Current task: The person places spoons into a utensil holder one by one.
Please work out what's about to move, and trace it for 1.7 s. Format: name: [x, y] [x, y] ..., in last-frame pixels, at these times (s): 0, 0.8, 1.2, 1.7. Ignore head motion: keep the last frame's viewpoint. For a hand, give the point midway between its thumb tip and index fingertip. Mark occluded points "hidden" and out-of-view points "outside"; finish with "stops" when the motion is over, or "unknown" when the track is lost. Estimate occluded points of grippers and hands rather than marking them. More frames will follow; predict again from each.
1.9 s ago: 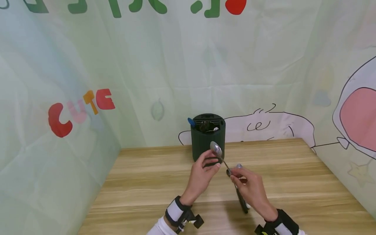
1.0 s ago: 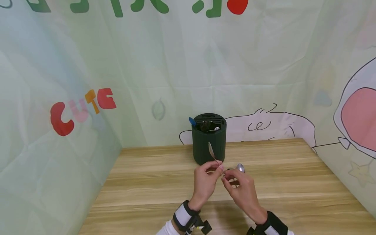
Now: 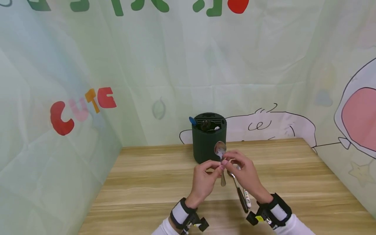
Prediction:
all-metal spoon: [222, 162] [225, 146] [227, 137] [226, 121]
left hand: [216, 165] [218, 151] [219, 141] [218, 126]
right hand: [216, 159] [218, 145] [221, 135] [220, 121]

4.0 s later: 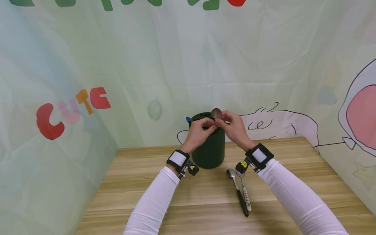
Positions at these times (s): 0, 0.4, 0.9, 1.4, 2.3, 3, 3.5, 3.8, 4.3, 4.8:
all-metal spoon: [216, 119] [216, 122] [216, 124] stops
left hand: [209, 124] [208, 124] [206, 123] [208, 123] [206, 122] [222, 151] [230, 173] [234, 182] [233, 188] [230, 193]
right hand: [209, 119] [209, 122] [209, 125] [210, 128] [213, 126] [232, 146] [234, 174] [233, 182] [231, 189] [231, 196]

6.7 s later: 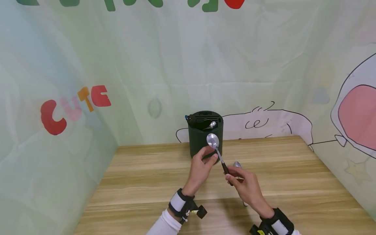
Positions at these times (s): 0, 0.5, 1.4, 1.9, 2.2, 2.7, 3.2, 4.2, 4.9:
black-handled spoon: [222, 161] [217, 159] [208, 144] [208, 136] [208, 134] [205, 130] [201, 122] [200, 114] [199, 115]
left hand: [208, 150] [212, 154] [205, 144] [203, 138] [203, 136] [200, 130] [195, 123] [195, 115] [195, 119]
right hand: [218, 171] [212, 168] [213, 146] [206, 130] [206, 125] [203, 121] [198, 113] [195, 103] [194, 108]

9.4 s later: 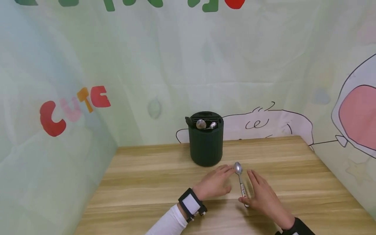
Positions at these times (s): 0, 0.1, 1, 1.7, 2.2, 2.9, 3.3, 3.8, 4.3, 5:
white-handled spoon: [241, 184] [241, 184] [241, 185] [233, 192] [230, 189] [227, 170] [228, 167] [226, 169] [223, 161] [219, 129]

